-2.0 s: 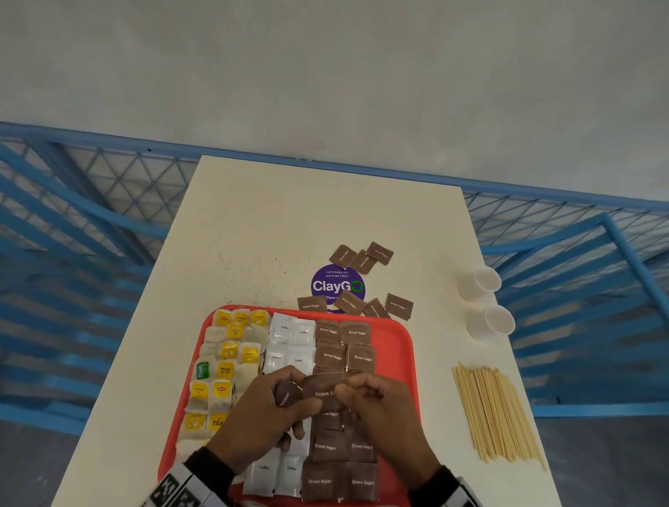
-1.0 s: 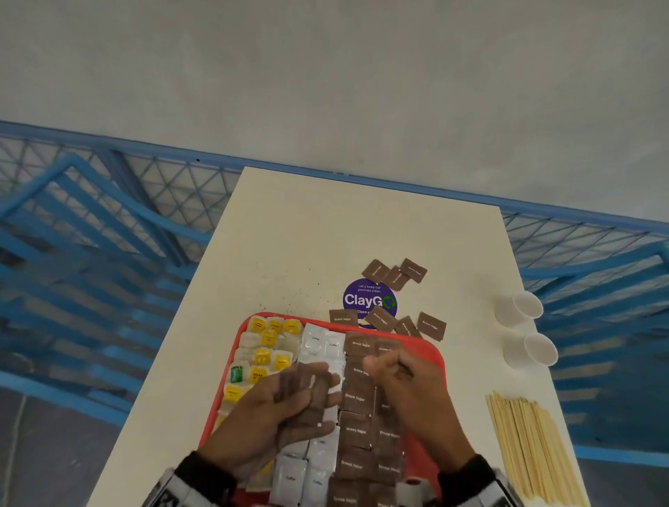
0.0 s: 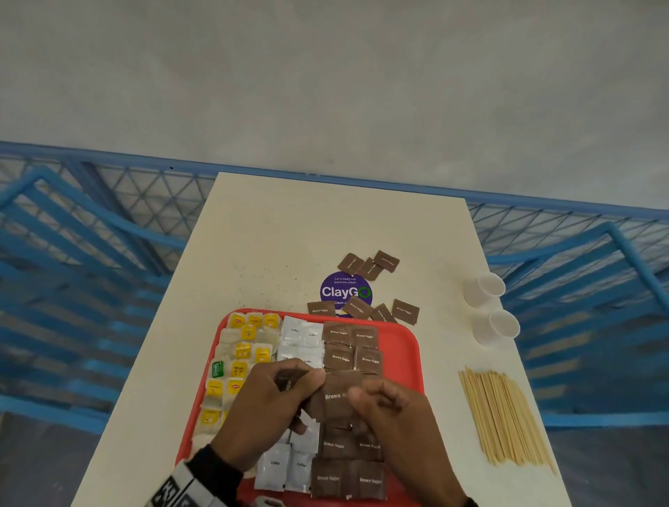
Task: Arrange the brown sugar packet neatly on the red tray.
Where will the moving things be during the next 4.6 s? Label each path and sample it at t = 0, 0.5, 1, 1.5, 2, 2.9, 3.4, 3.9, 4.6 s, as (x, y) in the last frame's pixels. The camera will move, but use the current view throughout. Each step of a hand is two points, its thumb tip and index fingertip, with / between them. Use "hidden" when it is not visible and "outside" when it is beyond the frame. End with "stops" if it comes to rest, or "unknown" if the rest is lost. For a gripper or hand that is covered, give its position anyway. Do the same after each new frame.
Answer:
brown sugar packet: (341, 395) (350, 377) (364, 336) stops
brown sugar packet: hidden hidden hidden (297, 395) (331, 391) (345, 383) (341, 358) stops
left hand: (323, 372)/(329, 388) (315, 359)/(322, 378) (276, 359)/(290, 387) (293, 340)/(330, 376) (325, 394)/(311, 405) (285, 373)/(285, 400) (277, 383)/(272, 408) (265, 284)/(239, 308) (329, 303)/(319, 286)
right hand: (351, 395)/(348, 404) (360, 374)/(361, 380) (369, 333)/(374, 340) (296, 398)/(305, 396) (340, 373)/(337, 378) (353, 381)/(351, 389) (344, 353)/(359, 362) (397, 323)/(406, 334) (375, 295)/(385, 293)

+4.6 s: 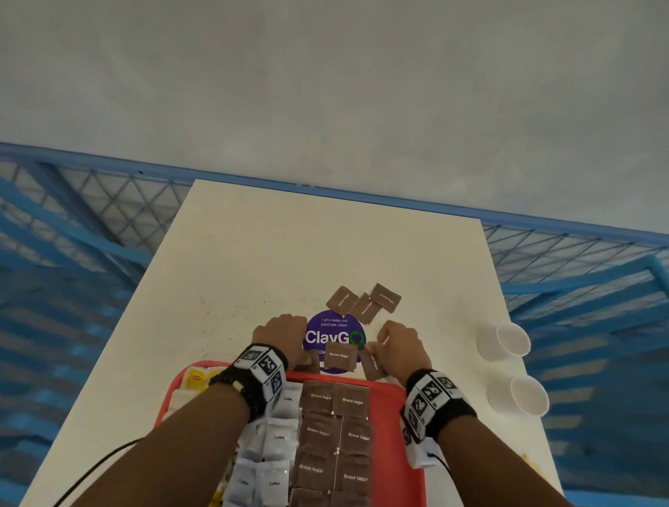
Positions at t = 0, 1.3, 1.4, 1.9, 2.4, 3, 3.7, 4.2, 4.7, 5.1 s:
brown sugar packet: (308, 361) (300, 325) (298, 324) (295, 346) (303, 335) (299, 350) (305, 372) (302, 406) (274, 463) outside
brown sugar packet: (341, 355) (335, 357) (334, 356) (333, 357) (349, 351) (349, 349) (307, 373) hidden hidden hidden
brown sugar packet: (407, 363) (407, 363) (407, 363) (407, 363) (407, 363) (407, 363) (402, 360) (356, 406) outside outside
left hand: (312, 356)/(301, 331) (302, 346)/(294, 334) (300, 341)/(296, 331) (306, 342)/(303, 350) (324, 316)/(318, 337) (309, 329)/(310, 331) (320, 352)/(324, 345) (343, 414)/(323, 416) outside (293, 503)/outside
right hand: (369, 345)/(381, 342) (339, 360)/(340, 356) (337, 362)/(335, 356) (332, 366)/(332, 360) (343, 340)/(345, 343) (359, 340)/(362, 348) (393, 375)/(411, 350) (364, 422)/(381, 426) outside outside

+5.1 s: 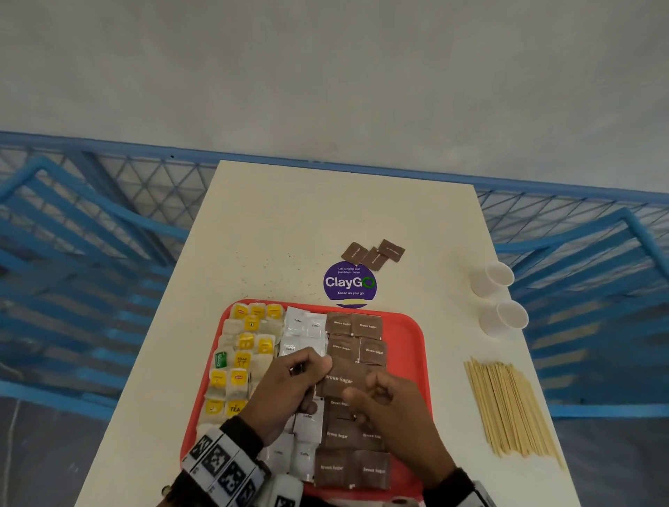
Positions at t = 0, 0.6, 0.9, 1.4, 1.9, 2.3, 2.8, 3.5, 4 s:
brown sugar packet: (300, 370) (299, 394) (284, 406) (291, 389) hidden hidden hidden hidden (264, 396)
brown sugar packet: hidden hidden (288, 405) (303, 379) (328, 387) (327, 383) (329, 400) (340, 373) (337, 373)
brown sugar packet: hidden hidden hidden (297, 387) (293, 378) (285, 379) (287, 386) (266, 394) (266, 393)
brown sugar packet: (344, 379) (370, 371) (372, 350) hidden hidden hidden (370, 351) stops
left hand: (332, 360)/(323, 381) (334, 394)/(318, 414) (314, 388)/(309, 383) (317, 395)/(324, 352) (324, 388)/(318, 389) (315, 387)/(311, 372) (316, 391)/(314, 401) (293, 388)/(294, 402) (271, 347)/(296, 372)
right hand: (343, 393)/(356, 402) (377, 369)/(376, 374) (378, 347)/(383, 355) (350, 346)/(352, 351) (326, 367)/(337, 371) (343, 353)/(336, 367) (340, 385)/(344, 409) (351, 367)/(354, 380) (347, 377)/(351, 384)

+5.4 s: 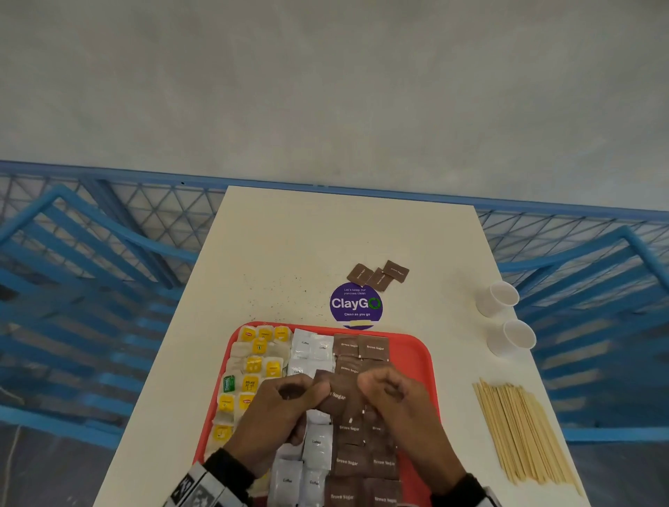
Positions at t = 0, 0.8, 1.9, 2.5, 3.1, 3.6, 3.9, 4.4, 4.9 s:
brown sugar packet: (291, 391) (302, 413) (278, 422) (319, 408) (337, 406) (339, 424) (343, 446) (354, 430) (350, 430)
brown sugar packet: (338, 395) (357, 406) (379, 401) hidden hidden hidden (380, 401) stops
left hand: (327, 386)/(328, 400) (342, 421)/(334, 426) (310, 406)/(309, 430) (311, 366)/(351, 381) (339, 428)/(335, 425) (343, 448)/(333, 442) (339, 462)/(326, 464) (308, 436)/(300, 454) (307, 435)/(300, 452)
right hand: (359, 383)/(359, 394) (358, 415)/(372, 429) (386, 399)/(402, 415) (317, 422)/(322, 431) (347, 394)/(349, 417) (341, 418)/(342, 419) (354, 454)/(363, 462) (363, 437)/(369, 448) (361, 432)/(372, 447)

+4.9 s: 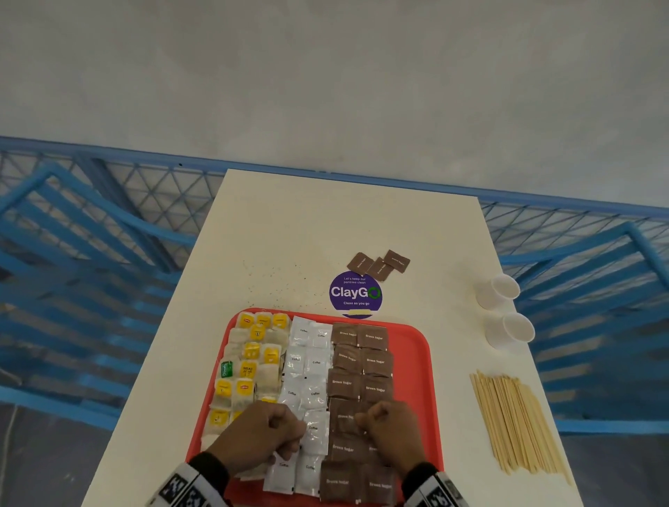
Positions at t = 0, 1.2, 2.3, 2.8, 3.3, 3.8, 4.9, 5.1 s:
brown sugar packet: (361, 263) (361, 263) (365, 277) (346, 264) (342, 276) (301, 313) (288, 392) (295, 384)
brown sugar packet: (380, 270) (380, 270) (381, 287) (383, 293) (353, 288) hidden hidden hidden
brown sugar packet: (396, 260) (396, 260) (392, 278) (392, 285) (377, 295) (387, 288) (332, 385) (338, 397)
left hand: (305, 422)/(297, 438) (322, 313)/(303, 323) (364, 284)/(359, 268) (347, 275)/(343, 271) (359, 273)/(362, 279) (326, 314)/(317, 324) (325, 392)/(326, 405) (330, 383)/(327, 397)
right hand: (358, 420)/(369, 435) (400, 330)/(406, 338) (386, 292)/(393, 278) (387, 302)/(392, 288) (384, 279)/(383, 282) (390, 295)/(388, 297) (354, 376)/(351, 393) (350, 375)/(347, 380)

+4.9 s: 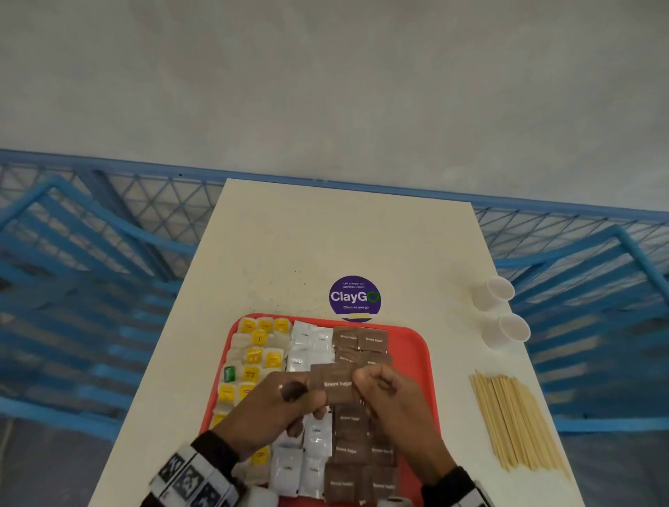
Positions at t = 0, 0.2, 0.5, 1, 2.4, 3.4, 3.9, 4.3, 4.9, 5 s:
brown sugar packet: (294, 391) (301, 384) (308, 370) (280, 402) (302, 406) (284, 370) (293, 369) (257, 391) (283, 400) (290, 398)
brown sugar packet: hidden hidden hidden hidden (346, 407) (337, 363) (348, 359) (367, 443) (347, 446) (347, 447)
brown sugar packet: (336, 384) (342, 396) (359, 386) (388, 420) hidden hidden (378, 418) stops
left hand: (329, 390)/(330, 404) (334, 382)/(330, 396) (340, 363)/(343, 379) (306, 393)/(312, 406) (330, 431)/(325, 412) (318, 362)/(317, 381) (326, 361)/(329, 373) (278, 384)/(288, 384) (291, 419)/(303, 386) (302, 415)/(309, 384)
right hand: (357, 374)/(354, 392) (353, 373)/(350, 379) (376, 365)/(370, 387) (397, 422)/(402, 436) (358, 379)/(356, 402) (340, 379)/(349, 401) (361, 366)/(359, 369) (378, 448)/(382, 458) (358, 447)/(379, 460) (358, 430)/(378, 443)

